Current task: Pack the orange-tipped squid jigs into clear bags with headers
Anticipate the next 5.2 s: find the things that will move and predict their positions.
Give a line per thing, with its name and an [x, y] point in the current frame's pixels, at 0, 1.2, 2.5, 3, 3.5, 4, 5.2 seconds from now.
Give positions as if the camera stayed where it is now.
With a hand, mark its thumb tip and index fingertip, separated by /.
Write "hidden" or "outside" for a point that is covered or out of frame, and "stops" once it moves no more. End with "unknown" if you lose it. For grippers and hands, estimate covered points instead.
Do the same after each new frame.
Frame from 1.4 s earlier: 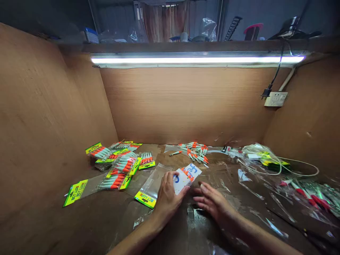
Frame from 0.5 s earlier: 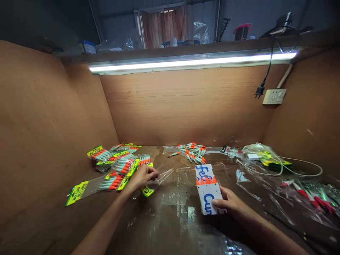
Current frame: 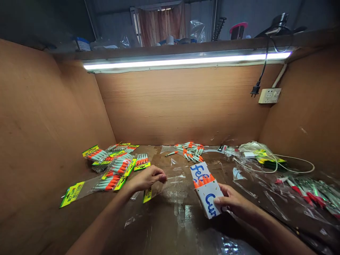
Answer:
white cardboard sleeve with blue lettering: [207, 189] [208, 215] [194, 205] [192, 202] [193, 200] [195, 200] [154, 150]
clear bag with yellow header: [159, 188] [164, 190] [164, 191] [166, 194] [166, 196] [168, 194] [164, 172]
bunch of orange-tipped squid jigs: [204, 182] [200, 210] [187, 199] [186, 202] [189, 201] [187, 200] [162, 175]
left hand: [167, 176]/[166, 182] [191, 228]/[186, 201] [191, 213]/[192, 214] [183, 213]/[184, 189] [185, 215]/[184, 190] [193, 222]/[194, 186] [161, 156]/[163, 144]
right hand: [216, 201]/[205, 192] [221, 222]/[203, 209] [207, 226]/[193, 191] [205, 221]/[196, 199] [207, 216]/[198, 195] [205, 217]/[197, 196] [212, 195]/[213, 171]

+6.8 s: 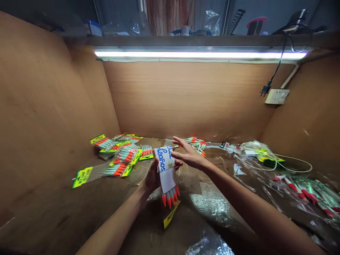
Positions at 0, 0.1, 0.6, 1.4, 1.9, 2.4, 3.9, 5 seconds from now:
white cardboard sleeve with blue lettering: [166, 169] [162, 168] [185, 146] [207, 156] stops
clear bag with yellow header: [170, 199] [169, 198] [167, 196] [178, 179] [178, 185] [176, 194] [175, 176] [180, 185]
bunch of orange-tipped squid jigs: [170, 196] [169, 195] [167, 191] [179, 176] [180, 183] [177, 193] [176, 173] [181, 182]
left hand: [157, 157]/[174, 152] [153, 158]/[174, 155] [151, 155]/[170, 152] [177, 169]/[178, 172] [182, 176]/[181, 175] [180, 185]/[180, 182] [178, 170]/[177, 163] [186, 177]/[183, 181]
right hand: [172, 156]/[172, 140] [166, 154]/[165, 141] [195, 138]/[198, 131] [183, 175]/[187, 182] [189, 169]/[187, 163] [189, 181]/[187, 178] [183, 173]/[182, 174] [191, 168]/[187, 170]

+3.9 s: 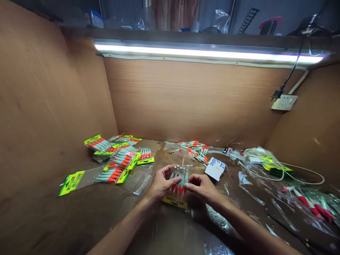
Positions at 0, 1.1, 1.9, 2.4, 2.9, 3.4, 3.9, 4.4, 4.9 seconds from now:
clear bag with yellow header: [178, 186] [184, 197] [186, 194] [185, 195] [185, 199] [183, 204] [183, 205] [186, 207] [186, 206]
bunch of orange-tipped squid jigs: [179, 182] [185, 193] [187, 189] [186, 189] [186, 194] [185, 198] [184, 198] [188, 201] [187, 201]
left hand: [182, 179]/[180, 170] [191, 187]/[186, 191] [187, 184]/[184, 186] [185, 180]/[183, 182] unknown
right hand: [187, 182]/[186, 183] [196, 177]/[192, 180] [199, 172]/[197, 177] [198, 173]/[198, 177] [198, 178]/[196, 180] [198, 181]/[198, 186] [197, 181]/[195, 184] [197, 180]/[197, 186] [196, 183]/[197, 186]

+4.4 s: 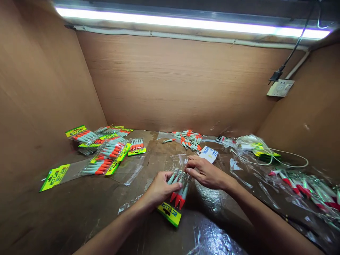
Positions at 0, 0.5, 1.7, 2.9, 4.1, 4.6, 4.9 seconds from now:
clear bag with yellow header: [176, 196] [175, 195] [180, 188] [178, 201] [186, 192] [184, 199] [182, 201]
bunch of orange-tipped squid jigs: [178, 191] [176, 190] [180, 184] [178, 197] [185, 187] [184, 194] [182, 196]
left hand: [185, 185]/[181, 186] [183, 186]/[183, 183] [184, 182]/[180, 181] [175, 171]/[179, 172] [174, 166]/[179, 164] [179, 173]/[181, 174] [176, 175]/[175, 177]
right hand: [187, 170]/[187, 175] [187, 173]/[188, 176] [183, 167]/[182, 166] [176, 169]/[173, 169] [217, 153]/[212, 147] [185, 175]/[185, 176] [185, 175]/[183, 174]

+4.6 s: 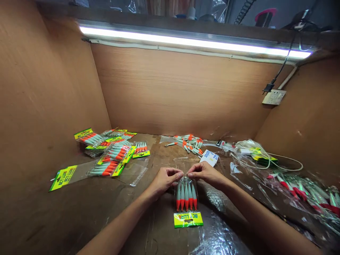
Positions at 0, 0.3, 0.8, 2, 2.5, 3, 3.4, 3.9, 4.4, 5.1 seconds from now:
white cardboard sleeve with blue lettering: [209, 159] [209, 159] [209, 159] [206, 159] [181, 185] [175, 171] [175, 169] [176, 174] stops
clear bag with yellow header: [187, 200] [185, 203] [185, 207] [176, 219] [119, 154] stops
bunch of orange-tipped squid jigs: [186, 196] [184, 198] [184, 202] [176, 219] [118, 154] stops
orange-tipped squid jig: hidden hidden hidden hidden hidden [184, 147] [189, 159] [185, 174] [182, 178] [181, 178]
left hand: [184, 173]/[184, 174] [180, 175]/[179, 178] [186, 196]/[187, 174] [177, 196]/[178, 183] [167, 168]/[164, 156] [170, 184]/[167, 162] [170, 180]/[168, 160] [172, 187]/[174, 163] stops
right hand: [189, 175]/[188, 176] [188, 175]/[186, 175] [191, 181]/[188, 183] [217, 157]/[213, 156] [179, 147]/[174, 143] [186, 148]/[184, 152] [195, 165]/[192, 164] [184, 177]/[185, 178] [189, 142]/[193, 144] [194, 151]/[193, 154]

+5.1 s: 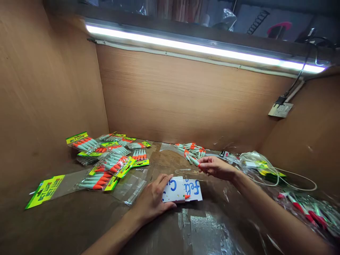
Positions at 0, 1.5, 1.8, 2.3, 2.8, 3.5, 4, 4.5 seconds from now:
white cardboard sleeve with blue lettering: [182, 191] [177, 183] [180, 184] [178, 184] [177, 183] [176, 185] stops
orange-tipped squid jig: [186, 197] [183, 191] stops
orange-tipped squid jig: [194, 161] [182, 187] stops
orange-tipped squid jig: hidden [193, 155] [188, 175] [182, 182] stops
orange-tipped squid jig: hidden hidden hidden hidden [194, 150] [183, 180] stops
orange-tipped squid jig: hidden hidden hidden hidden hidden hidden [193, 158] [193, 170]
left hand: [173, 205]/[175, 176] [171, 198]/[170, 172] stops
right hand: [201, 165]/[199, 167] [198, 154]/[196, 152] [196, 176]/[194, 174] [191, 158]/[187, 156] [199, 150]/[197, 147] [184, 179]/[182, 180] [195, 160]/[193, 156] [199, 168]/[197, 165]

